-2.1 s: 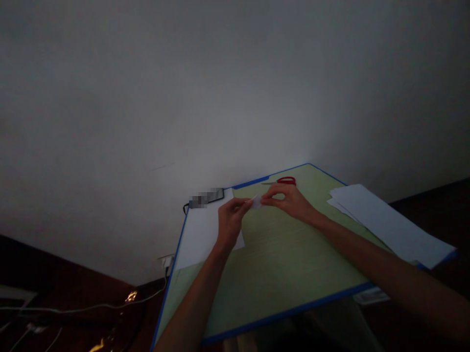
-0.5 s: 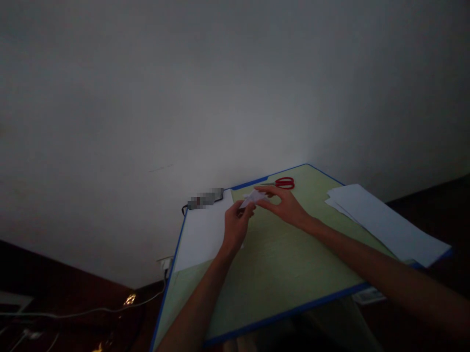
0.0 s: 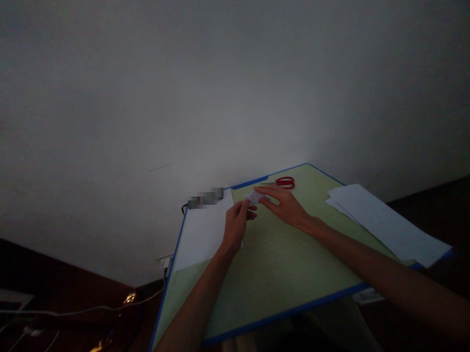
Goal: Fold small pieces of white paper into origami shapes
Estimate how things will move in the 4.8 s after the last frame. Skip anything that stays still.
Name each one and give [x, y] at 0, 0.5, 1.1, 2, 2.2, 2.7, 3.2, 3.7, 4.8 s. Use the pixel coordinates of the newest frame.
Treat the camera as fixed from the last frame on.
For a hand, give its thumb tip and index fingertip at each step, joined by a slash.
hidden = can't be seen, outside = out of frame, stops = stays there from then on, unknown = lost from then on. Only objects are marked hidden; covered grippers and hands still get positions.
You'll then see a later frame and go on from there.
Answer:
small square of white paper: [254, 198] [251, 202] [254, 209] [256, 210] stops
left hand: [250, 200]/[255, 205] [247, 200]/[252, 205] [244, 212]/[248, 209] [251, 220]/[257, 220] [251, 223]/[258, 223] [257, 216]/[258, 220] [257, 213]/[257, 216] [257, 214]/[257, 214] [250, 220]/[259, 216]
right hand: [260, 199]/[252, 189] [259, 203]/[253, 197] [264, 217]/[261, 217] [264, 221]/[259, 220] [265, 220]/[262, 220] [263, 215]/[260, 217] stops

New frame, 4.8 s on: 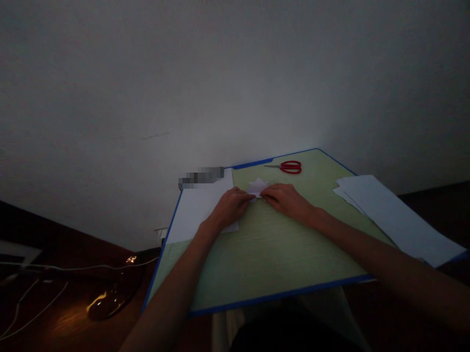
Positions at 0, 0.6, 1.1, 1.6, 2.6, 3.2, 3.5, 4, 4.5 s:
left hand: [247, 202]/[257, 198] [251, 203]/[258, 201] [253, 204]/[261, 201] [255, 205]/[260, 202] [254, 206]/[258, 202] [252, 208]/[258, 203] [246, 211]/[260, 200] [246, 204]/[258, 196] [255, 192]/[251, 192]
right hand: [264, 198]/[260, 199] [265, 197]/[259, 198] [264, 198]/[261, 198] [263, 197]/[261, 199] [266, 201]/[259, 201] [270, 202]/[261, 200] [269, 206]/[261, 201] [270, 191]/[270, 190] [267, 182]/[268, 182]

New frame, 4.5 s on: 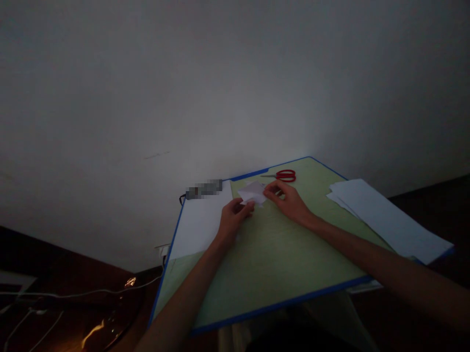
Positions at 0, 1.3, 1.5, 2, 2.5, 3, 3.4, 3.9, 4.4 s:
right hand: [264, 192]/[266, 192] [257, 204]/[261, 207] [258, 204]/[260, 207] [257, 206]/[258, 208] [258, 205]/[263, 210] [259, 203]/[264, 210] [259, 203]/[263, 209] [260, 205]/[262, 209] [263, 202]/[264, 207]

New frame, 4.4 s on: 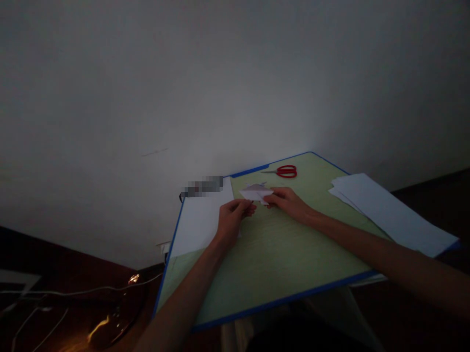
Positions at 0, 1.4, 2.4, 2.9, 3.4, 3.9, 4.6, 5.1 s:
right hand: [263, 198]/[264, 203] [258, 205]/[262, 210] [260, 196]/[259, 202] [260, 199]/[256, 197] [259, 199]/[260, 199] [261, 194]/[264, 198] [259, 210]/[257, 197] [261, 200]/[260, 196]

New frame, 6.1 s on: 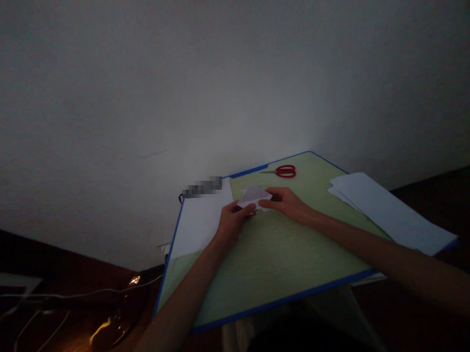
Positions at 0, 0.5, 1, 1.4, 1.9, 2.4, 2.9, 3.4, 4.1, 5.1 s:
left hand: [256, 206]/[253, 203] [256, 203]/[252, 206] [255, 203]/[252, 206] [257, 204]/[253, 208] [257, 204]/[254, 209] [257, 204]/[254, 210] [255, 203]/[252, 207] [258, 209]/[256, 213] [254, 212]/[258, 217] [256, 207]/[253, 214]
right hand: [258, 203]/[259, 202] [256, 207]/[258, 203] [260, 208]/[259, 207] [260, 208]/[259, 205] [260, 210]/[263, 211] [262, 211]/[263, 213] [261, 207]/[261, 209] [260, 208]/[262, 209] [260, 208]/[264, 212] [259, 202]/[259, 200]

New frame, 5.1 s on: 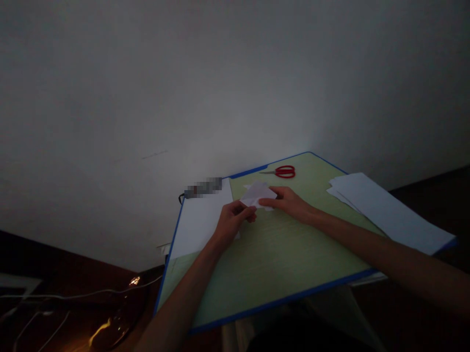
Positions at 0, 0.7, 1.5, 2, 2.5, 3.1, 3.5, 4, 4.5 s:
small square of white paper: [258, 195] [258, 201] [252, 202] [253, 204] [252, 204] [254, 202] [254, 206] [255, 211] [256, 212]
left hand: [255, 207]/[252, 214] [259, 209]/[256, 204] [251, 205]/[244, 196] [250, 201]/[245, 197] [253, 203]/[244, 198] [251, 204]/[244, 199] [252, 206]/[243, 196] [254, 211]/[246, 199] [249, 216]/[253, 217]
right hand: [259, 202]/[259, 200] [257, 207]/[260, 208] [259, 201]/[262, 204] [258, 203]/[259, 208] [259, 199]/[260, 201] [262, 199]/[260, 187] [261, 203]/[259, 193] [263, 224]/[257, 220] [264, 223]/[260, 223]

